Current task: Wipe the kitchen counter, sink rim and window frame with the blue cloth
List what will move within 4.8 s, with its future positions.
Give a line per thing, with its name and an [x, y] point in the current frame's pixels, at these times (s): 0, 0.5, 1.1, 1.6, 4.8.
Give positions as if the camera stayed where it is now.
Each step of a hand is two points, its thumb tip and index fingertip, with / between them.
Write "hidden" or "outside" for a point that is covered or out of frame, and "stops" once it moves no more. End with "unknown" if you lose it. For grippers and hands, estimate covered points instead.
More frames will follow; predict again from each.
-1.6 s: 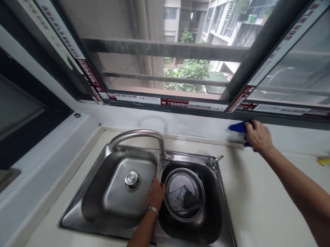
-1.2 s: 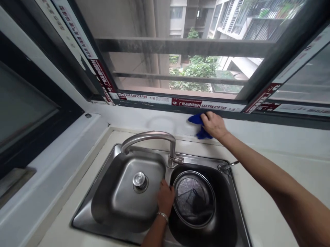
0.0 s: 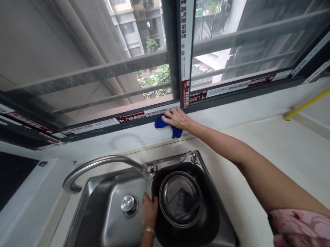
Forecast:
blue cloth: [168, 126] [199, 113] [122, 124] [162, 120] [217, 55]
right hand: [169, 120]/[162, 118] [199, 113]/[197, 109] [129, 124]/[123, 120] [164, 113]/[158, 110] [220, 13]/outside

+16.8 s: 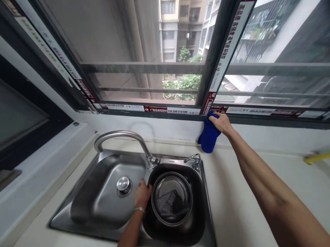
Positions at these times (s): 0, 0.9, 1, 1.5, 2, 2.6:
blue cloth: [209, 133] [235, 156] [239, 158] [244, 167] [227, 181] [238, 196]
right hand: [208, 117]/[209, 115] [249, 142]/[233, 140] [253, 145]/[237, 143] [251, 161]/[243, 158] [243, 175]/[242, 173] [258, 200]/[255, 191]

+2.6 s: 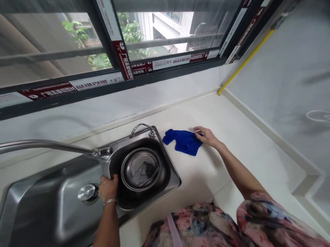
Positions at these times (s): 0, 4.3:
blue cloth: [184, 141] [209, 81]
right hand: [194, 137]/[192, 132] [209, 69]/[207, 63]

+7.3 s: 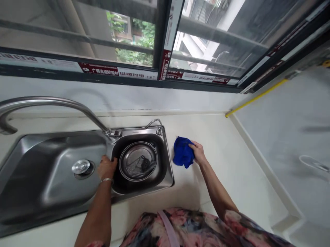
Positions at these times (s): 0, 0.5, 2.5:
blue cloth: [183, 152] [192, 147] [177, 153]
right hand: [187, 141]/[185, 140] [202, 140]/[199, 136] [180, 147]/[175, 149]

